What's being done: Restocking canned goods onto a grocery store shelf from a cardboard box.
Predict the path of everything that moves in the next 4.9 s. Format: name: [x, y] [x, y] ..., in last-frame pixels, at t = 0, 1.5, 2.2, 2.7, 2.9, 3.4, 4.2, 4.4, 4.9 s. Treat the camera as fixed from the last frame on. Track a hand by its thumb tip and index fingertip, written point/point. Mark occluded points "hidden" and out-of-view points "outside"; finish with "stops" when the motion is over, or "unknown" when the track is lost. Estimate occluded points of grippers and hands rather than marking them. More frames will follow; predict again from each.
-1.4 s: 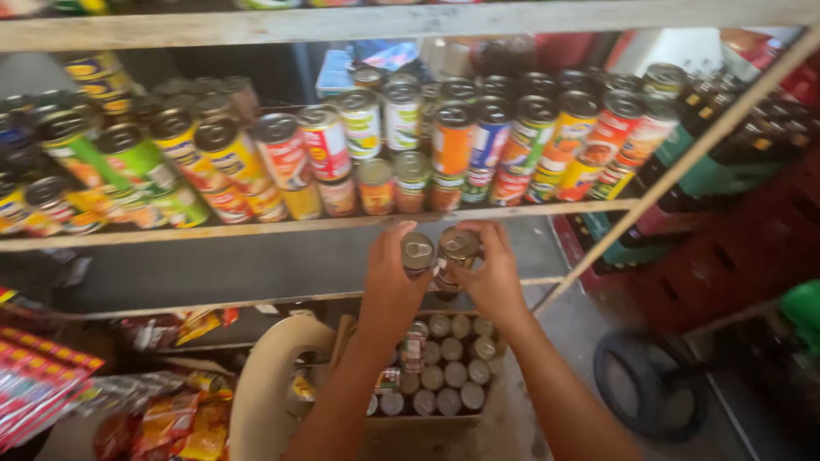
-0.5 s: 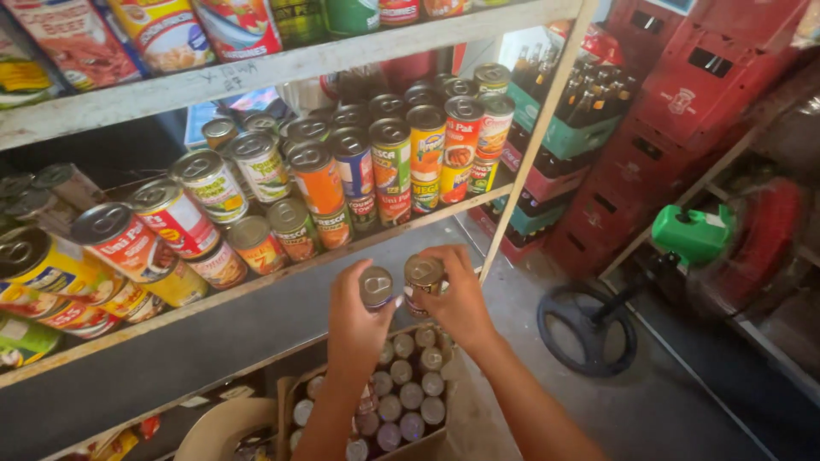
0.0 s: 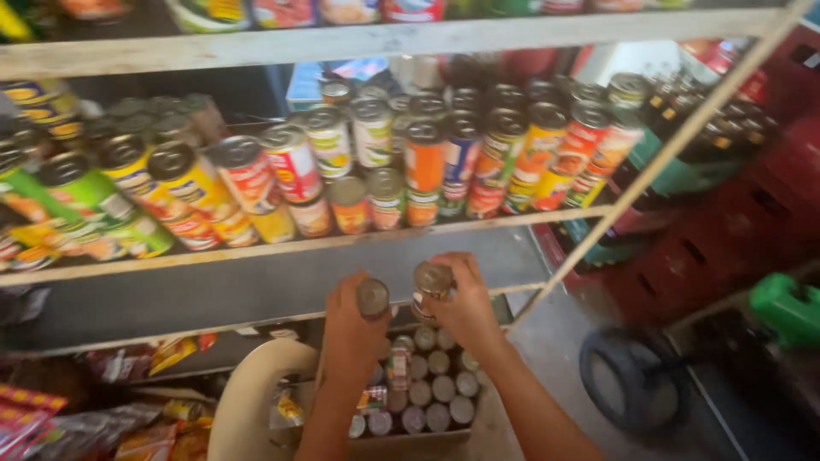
blue-labelled can with silver pull-tab lid: [373, 298] [381, 365] hidden hidden hidden [326, 349] [362, 360] [358, 360] [341, 383]
dark-labelled can with gold pull-tab lid: [432, 286] [437, 344] hidden hidden hidden [423, 397] [370, 338] [376, 341] [373, 348]
left hand: [390, 309]/[366, 275] [390, 381]/[383, 347] [408, 415]/[418, 388] [401, 431]/[410, 409] [401, 432]/[411, 407] [341, 367]/[320, 346] [370, 379]/[362, 348] [372, 389]/[355, 347] [358, 413]/[347, 379]
right hand: [425, 298]/[434, 262] [431, 360]/[437, 325] [436, 414]/[430, 387] [446, 435]/[427, 406] [438, 432]/[427, 406] [435, 416]/[426, 382] [382, 356]/[365, 329] [392, 371]/[382, 319] [399, 360]/[415, 348]

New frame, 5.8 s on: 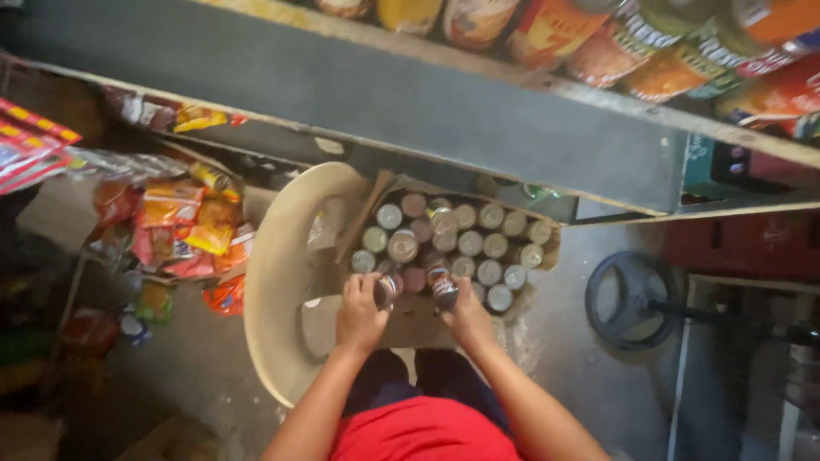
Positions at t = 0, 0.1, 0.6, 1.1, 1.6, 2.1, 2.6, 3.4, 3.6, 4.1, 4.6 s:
small can with dark red and orange label: [386, 289] [375, 290] [359, 264] [365, 267] [364, 272] hidden hidden hidden hidden hidden hidden
small can with reddish-brown label: [442, 286] [440, 289] [403, 291] [376, 278] [370, 288] [346, 317] stops
left hand: [386, 312]/[377, 279] [378, 305]/[368, 273] [358, 285]/[355, 249] [359, 291]/[352, 249] [357, 296]/[353, 253] [367, 301]/[358, 245] [387, 199]/[366, 122] outside outside outside outside
right hand: [441, 313]/[455, 281] [440, 313]/[455, 278] [405, 307]/[422, 271] [383, 291]/[404, 269] [381, 306]/[401, 274] [419, 297]/[436, 265] [481, 196]/[505, 156] outside outside outside outside

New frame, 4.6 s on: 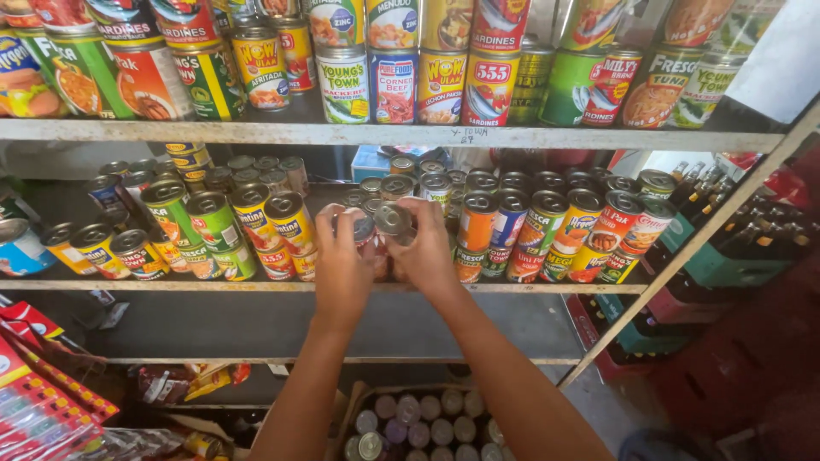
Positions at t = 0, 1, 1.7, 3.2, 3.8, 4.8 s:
orange-red Uni Pak can: [360, 232] [430, 319] [424, 387] hidden hidden hidden
red sardine can: [393, 224] [467, 319] [454, 393] outside outside outside
left hand: [369, 240]/[358, 212] [446, 332]/[415, 297] [429, 397]/[413, 368] outside outside outside/[395, 449]
right hand: [385, 234]/[401, 204] [457, 336]/[474, 299] [450, 409]/[458, 373] outside/[419, 450] outside/[403, 457] outside/[407, 442]

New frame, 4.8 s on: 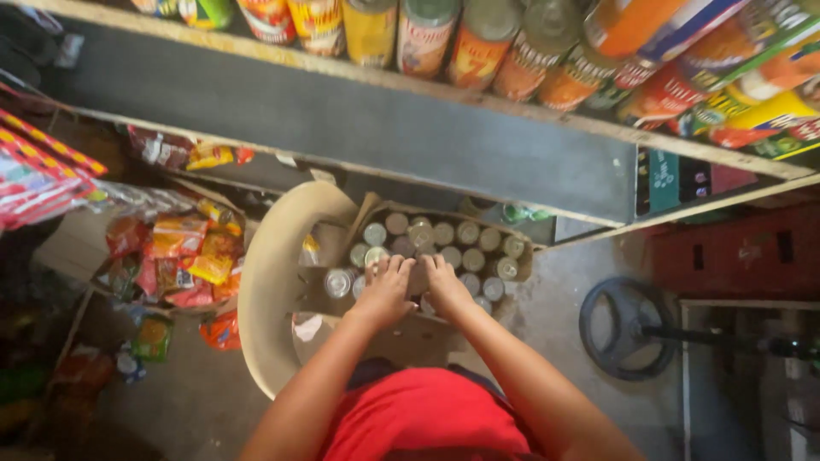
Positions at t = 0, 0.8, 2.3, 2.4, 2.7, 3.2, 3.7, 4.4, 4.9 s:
bright orange can: [628, 23] [628, 23] outside outside [625, 4] outside [675, 21] [633, 79] [572, 123]
left hand: [411, 302]/[410, 259] [473, 181]/[474, 134] [642, 25]/outside [624, 36]/outside [620, 31]/outside [637, 25]/outside [676, 60]/outside [635, 138]/[622, 60] [572, 180]/[564, 113]
right hand: [429, 296]/[422, 254] [509, 194]/[527, 172] [624, 73]/[686, 8] [615, 68]/[667, 19] [600, 76]/[650, 30] [580, 97]/[654, 31] [589, 124]/[673, 53] [577, 180]/[652, 106] [541, 193]/[593, 135]

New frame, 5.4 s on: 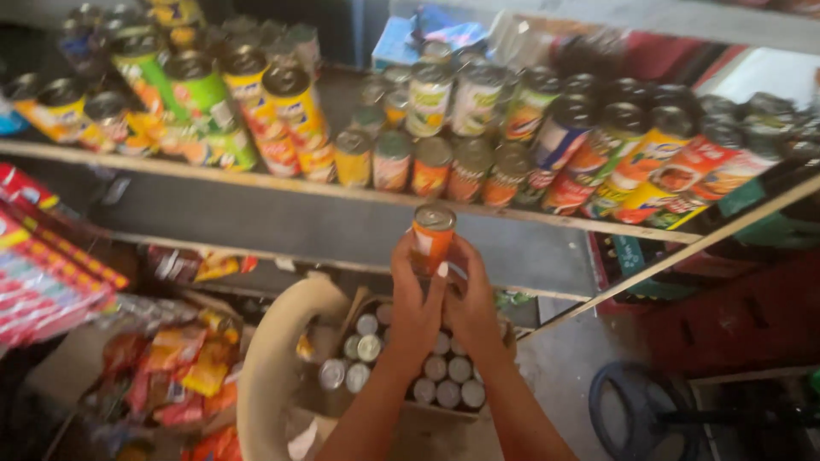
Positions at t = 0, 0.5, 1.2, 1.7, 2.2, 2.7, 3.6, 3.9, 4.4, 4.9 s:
bright orange can: [432, 234] [403, 271] [386, 307] [369, 327] [372, 333] [367, 331] [359, 326] stops
left hand: [439, 269]/[409, 235] [406, 282]/[383, 250] [387, 309]/[374, 283] [375, 330]/[357, 305] [379, 339]/[358, 311] [376, 333]/[350, 304] [307, 236]/[294, 219] [279, 190]/[251, 157] [292, 144]/[253, 108] [283, 133]/[262, 101]
right hand: [437, 273]/[452, 237] [409, 290]/[415, 259] [406, 317]/[395, 288] [411, 327]/[410, 302] [412, 331]/[410, 305] [416, 325]/[417, 297] [358, 233]/[352, 195] [334, 189]/[325, 136] [309, 142]/[316, 71] [313, 144]/[316, 81]

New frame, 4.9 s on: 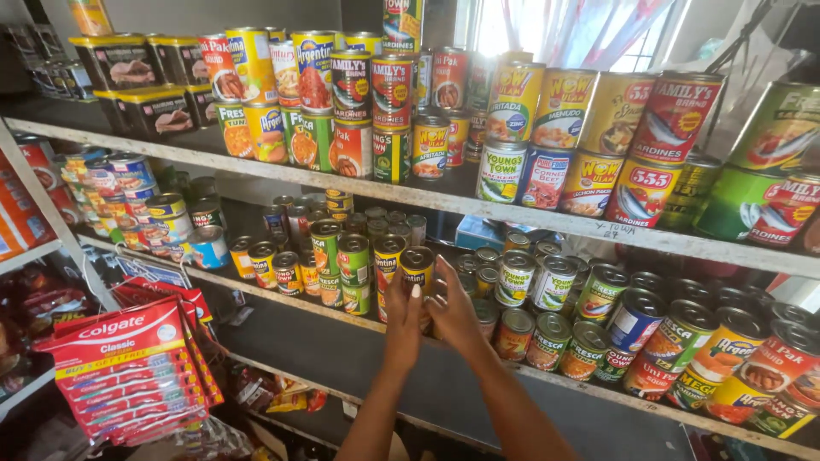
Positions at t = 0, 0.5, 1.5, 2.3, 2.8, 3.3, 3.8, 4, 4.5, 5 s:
yellow Argentina can: [416, 271] [428, 272] [495, 329] [533, 400] [530, 448] outside outside outside outside outside
left hand: [415, 291]/[402, 267] [428, 291]/[412, 264] [494, 363]/[475, 326] [527, 418]/[520, 390] [519, 448]/[514, 434] outside outside outside outside outside/[464, 452]
right hand: [429, 300]/[439, 256] [431, 296]/[445, 260] [496, 366]/[514, 326] [541, 438]/[549, 400] outside/[545, 443] outside outside outside outside outside

